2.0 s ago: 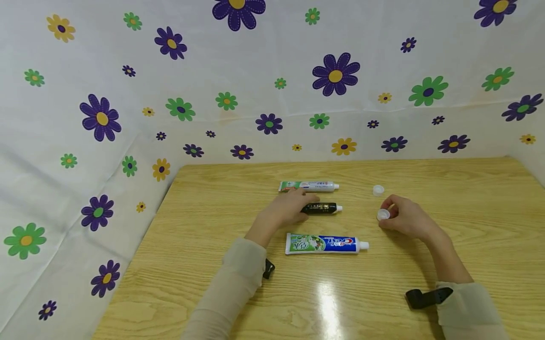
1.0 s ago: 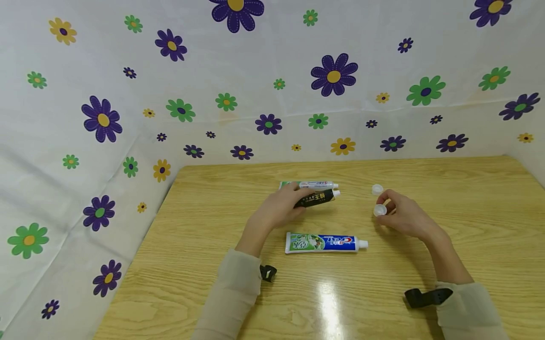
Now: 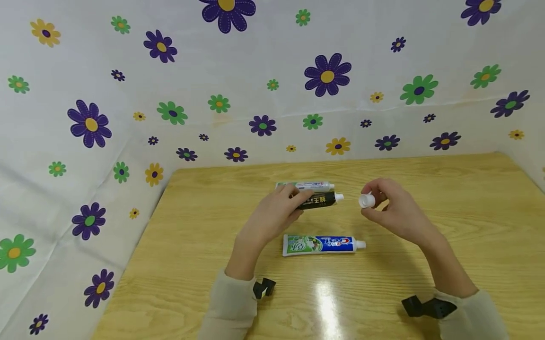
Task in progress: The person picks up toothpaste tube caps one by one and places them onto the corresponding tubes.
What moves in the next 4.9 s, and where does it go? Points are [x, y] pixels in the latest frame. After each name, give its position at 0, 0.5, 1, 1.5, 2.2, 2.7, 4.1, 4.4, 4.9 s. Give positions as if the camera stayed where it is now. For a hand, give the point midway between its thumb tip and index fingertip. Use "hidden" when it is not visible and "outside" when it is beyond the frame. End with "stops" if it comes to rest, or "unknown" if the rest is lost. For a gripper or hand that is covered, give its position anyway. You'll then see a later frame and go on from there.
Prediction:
black toothpaste tube: [312, 200] [316, 203] [318, 205] [320, 205] [320, 206] [321, 207] [320, 207] [317, 205] [316, 203]
white toothpaste cap: [366, 200] [360, 204] [357, 202] [354, 204] [353, 205] [354, 207] [353, 206] [351, 204] [348, 202]
right hand: [349, 201] [343, 204] [340, 202] [338, 204] [338, 206] [336, 209] [338, 204] stops

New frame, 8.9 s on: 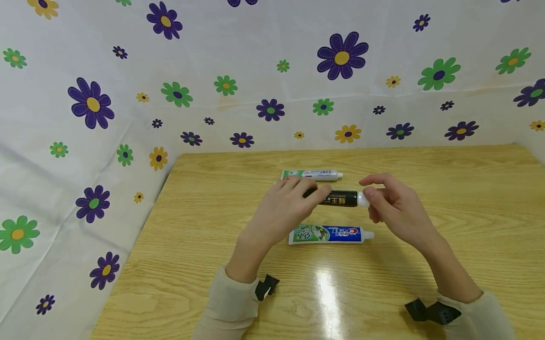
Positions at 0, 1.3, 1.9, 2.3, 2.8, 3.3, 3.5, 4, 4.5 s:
right hand: [349, 186] [345, 201] [347, 194] [348, 195] [348, 191] [348, 193] [349, 192] stops

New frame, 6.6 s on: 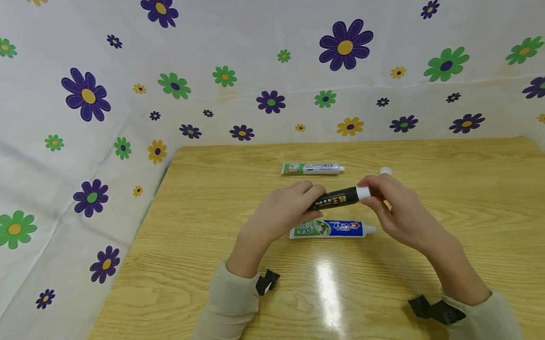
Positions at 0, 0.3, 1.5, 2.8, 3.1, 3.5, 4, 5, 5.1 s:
black toothpaste tube: [328, 200] [329, 198] [338, 186] [342, 174] [337, 176] [328, 179] [328, 187] [327, 195] [327, 194]
white toothpaste cap: [363, 193] [365, 192] [375, 186] [390, 172] [384, 172] [369, 177] [366, 187] [362, 196] [362, 196]
left hand: [310, 205] [312, 203] [317, 178] [301, 175] [298, 178] [294, 181] [297, 187] [298, 194] [298, 194]
right hand: [347, 192] [349, 193] [359, 180] [372, 167] [364, 169] [355, 177] [354, 186] [350, 193] [350, 194]

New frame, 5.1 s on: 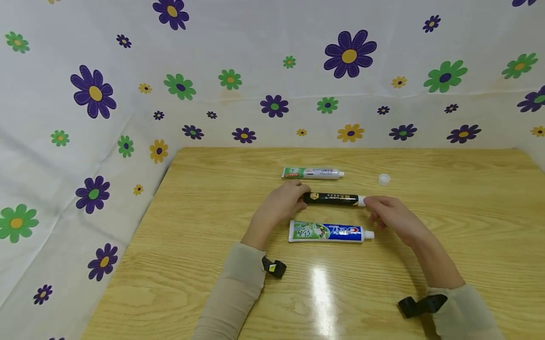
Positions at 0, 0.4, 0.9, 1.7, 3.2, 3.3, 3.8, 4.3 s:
white and green toothpaste tube: [313, 173] [313, 173] [313, 173] [315, 174] [322, 156] [325, 155] [332, 167] [332, 172]
white toothpaste cap: [384, 178] [384, 178] [384, 178] [385, 180] [382, 171] [381, 171] [383, 172] [374, 174]
left hand: [299, 197] [299, 196] [296, 192] [290, 171] [310, 158] [311, 159] [315, 167] [315, 176]
right hand: [350, 198] [350, 198] [352, 198] [371, 176] [362, 170] [360, 170] [361, 170] [354, 173]

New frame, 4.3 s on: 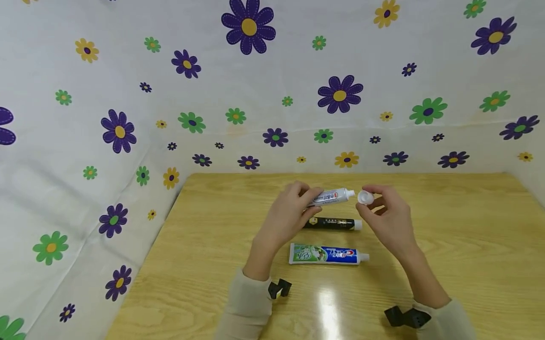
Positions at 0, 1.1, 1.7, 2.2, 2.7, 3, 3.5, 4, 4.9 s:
white and green toothpaste tube: [323, 198] [327, 205] [328, 206] [326, 207] [327, 206] [328, 208] [328, 209] [327, 207] [325, 206]
white toothpaste cap: [364, 197] [361, 205] [360, 207] [357, 206] [359, 206] [361, 208] [359, 208] [357, 206] [356, 203]

